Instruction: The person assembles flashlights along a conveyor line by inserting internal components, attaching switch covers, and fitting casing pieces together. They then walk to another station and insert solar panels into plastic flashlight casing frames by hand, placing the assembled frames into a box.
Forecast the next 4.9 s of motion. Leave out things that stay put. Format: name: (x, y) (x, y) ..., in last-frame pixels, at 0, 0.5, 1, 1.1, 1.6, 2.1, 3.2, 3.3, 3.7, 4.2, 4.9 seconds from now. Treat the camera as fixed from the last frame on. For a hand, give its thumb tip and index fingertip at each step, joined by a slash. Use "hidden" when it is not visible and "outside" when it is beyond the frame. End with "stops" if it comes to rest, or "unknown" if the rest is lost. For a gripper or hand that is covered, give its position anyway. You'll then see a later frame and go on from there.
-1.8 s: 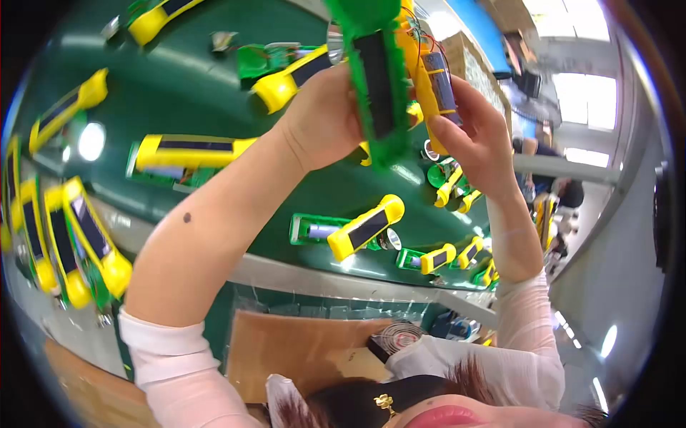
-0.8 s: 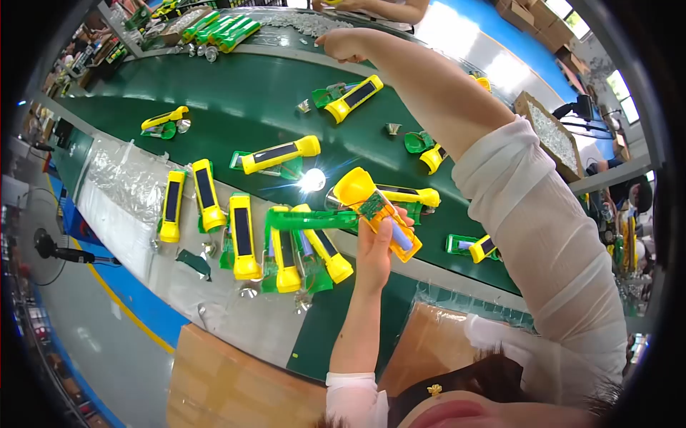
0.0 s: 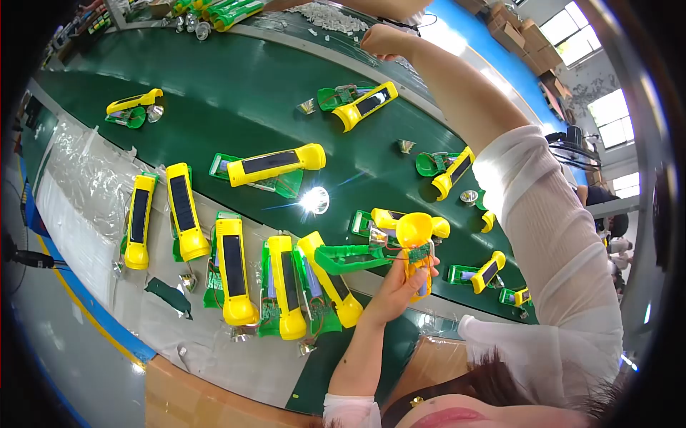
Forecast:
orange-yellow flashlight with green solar cover: (413, 255) (415, 249) (417, 255) (408, 246) (415, 254) (406, 255) (427, 280) (460, 305) (533, 397) (539, 412) (546, 406)
small white plastic clip: hidden hidden hidden hidden hidden hidden (471, 303) (488, 325) (533, 393) outside (535, 416)
left hand: (424, 272)/(427, 250) (419, 270)/(422, 253) (419, 265)/(422, 257) (417, 262)/(414, 245) (421, 269)/(424, 256) (418, 264)/(415, 245) (439, 281)/(442, 262) (474, 307)/(475, 289) (539, 401)/(541, 386) (543, 412)/(545, 403) (551, 404)/(551, 397)
right hand: (366, 48)/(365, 50) (308, 50)/(320, 34) (313, 52)/(319, 43) (318, 51)/(321, 45) (313, 43)/(320, 38) (315, 45)/(321, 41) (484, 305)/(471, 299) (499, 326)/(489, 323) (537, 389)/(529, 393) (535, 425)/(533, 425) (541, 412)/(538, 414)

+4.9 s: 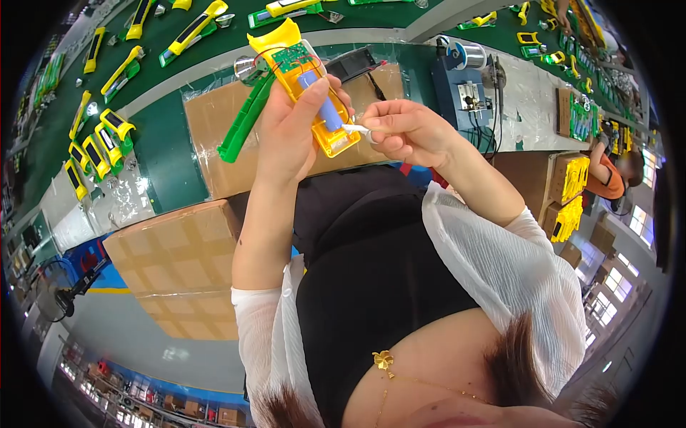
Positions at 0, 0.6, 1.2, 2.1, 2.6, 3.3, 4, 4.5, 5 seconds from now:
orange-yellow flashlight with green solar cover: (303, 91) (308, 83) (280, 88) (188, 102) (223, 68) (179, 74) (128, 76) (154, 70) (143, 80)
small white plastic clip: (357, 131) (345, 142) (307, 141) hidden hidden hidden hidden hidden hidden
left hand: (318, 81)/(325, 70) (337, 83)/(332, 68) (311, 95)/(307, 75) (207, 109)/(208, 93) (257, 87)/(246, 68) (190, 66)/(185, 63) (130, 83)/(131, 71) (146, 77)/(157, 68) unknown
right hand: (375, 119)/(370, 125) (360, 132)/(364, 136) (333, 116)/(363, 95) (197, 91)/(191, 74) (210, 114)/(203, 72) (189, 62)/(170, 48) outside outside unknown

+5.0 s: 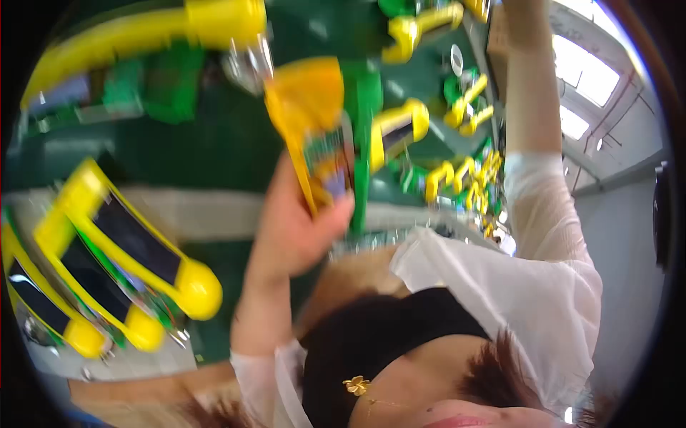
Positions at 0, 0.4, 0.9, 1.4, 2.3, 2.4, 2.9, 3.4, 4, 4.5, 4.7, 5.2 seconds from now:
orange-yellow flashlight with green solar cover: (343, 225) (354, 268) (358, 369) (402, 331) (411, 319) (413, 320) (416, 325) (416, 322) (420, 320) (419, 322) (421, 326) (423, 329)
small white plastic clip: hidden hidden (368, 364) (402, 344) (407, 343) (407, 343) (410, 342) (413, 340) (414, 339) hidden hidden hidden
white oval switch cover: hidden (362, 266) (361, 273) (423, 334) (417, 328) (418, 328) (410, 328) (412, 329) (417, 324) (414, 325) (417, 328) (420, 331)

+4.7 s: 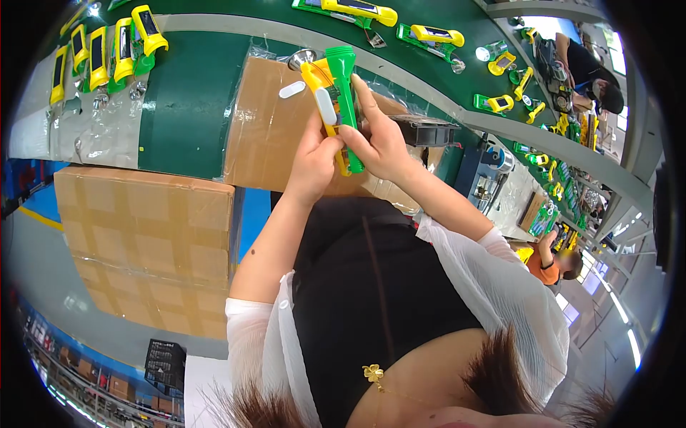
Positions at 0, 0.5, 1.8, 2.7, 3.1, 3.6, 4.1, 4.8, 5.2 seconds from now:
orange-yellow flashlight with green solar cover: (337, 109) (333, 107) (311, 103) (239, 113) (164, 18) hidden hidden hidden hidden
left hand: (341, 135)/(341, 98) (335, 139)/(337, 97) (323, 112)/(326, 94) (218, 94)/(234, 68) (170, 9)/outside outside outside outside outside
right hand: (341, 133)/(357, 80) (336, 132)/(348, 76) (364, 138)/(355, 116) (292, 155)/(303, 126) (200, 32)/(225, 33) outside outside unknown

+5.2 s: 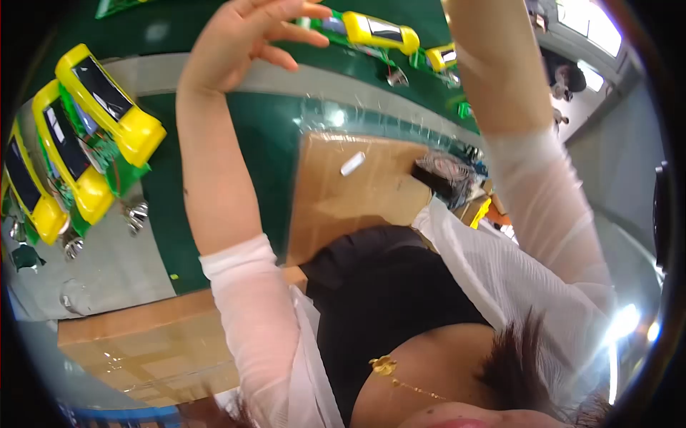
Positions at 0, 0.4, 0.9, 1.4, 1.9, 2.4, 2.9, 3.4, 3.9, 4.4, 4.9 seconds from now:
yellow solar flashlight with green base: hidden hidden hidden hidden (401, 50) (435, 173) (406, 178) (324, 193) (383, 203) (382, 197) (395, 194)
white oval switch cover: (353, 164) (353, 164) (353, 164) (353, 164) (353, 164) (353, 164) (353, 164) (352, 176) (392, 206) (371, 192) (377, 182)
left hand: (300, 6)/(317, 2) (311, 65)/(313, 67) (269, 36)/(269, 28) (276, 19)/(273, 12) (404, 72)/(390, 38) (406, 173)/(417, 159) (395, 187)/(394, 152) (320, 207)/(311, 164) (386, 221)/(379, 185) (392, 216)/(381, 181) (400, 213)/(395, 183)
right hand: outside (377, 160)/(388, 151) (378, 123)/(379, 113) unknown

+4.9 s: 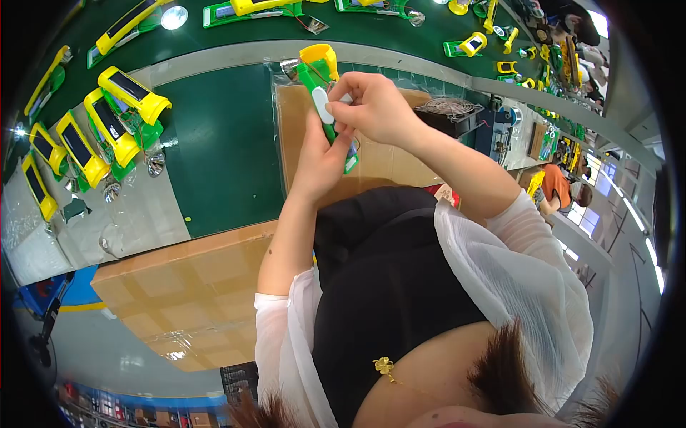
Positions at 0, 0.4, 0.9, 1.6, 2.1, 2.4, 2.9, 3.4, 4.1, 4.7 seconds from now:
yellow solar flashlight with green base: (327, 105) (360, 110) (342, 103) (325, 101) (323, 95) (318, 89) (236, 11) hidden hidden hidden
white oval switch cover: (323, 105) (350, 125) (315, 107) (319, 101) (318, 94) (316, 87) hidden hidden hidden hidden
left hand: (351, 128)/(341, 103) (366, 150)/(358, 118) (342, 128)/(335, 105) (342, 120)/(326, 90) (335, 134)/(321, 86) (337, 111)/(328, 81) (238, 24)/(251, 3) (187, 8)/outside (173, 10)/outside (186, 6)/outside
right hand: (332, 108)/(336, 108) (323, 42)/(334, 18) (366, 120)/(359, 100) (341, 129)/(341, 82) (333, 118)/(344, 63) (333, 109)/(338, 63) (309, 69)/(315, 48) unknown

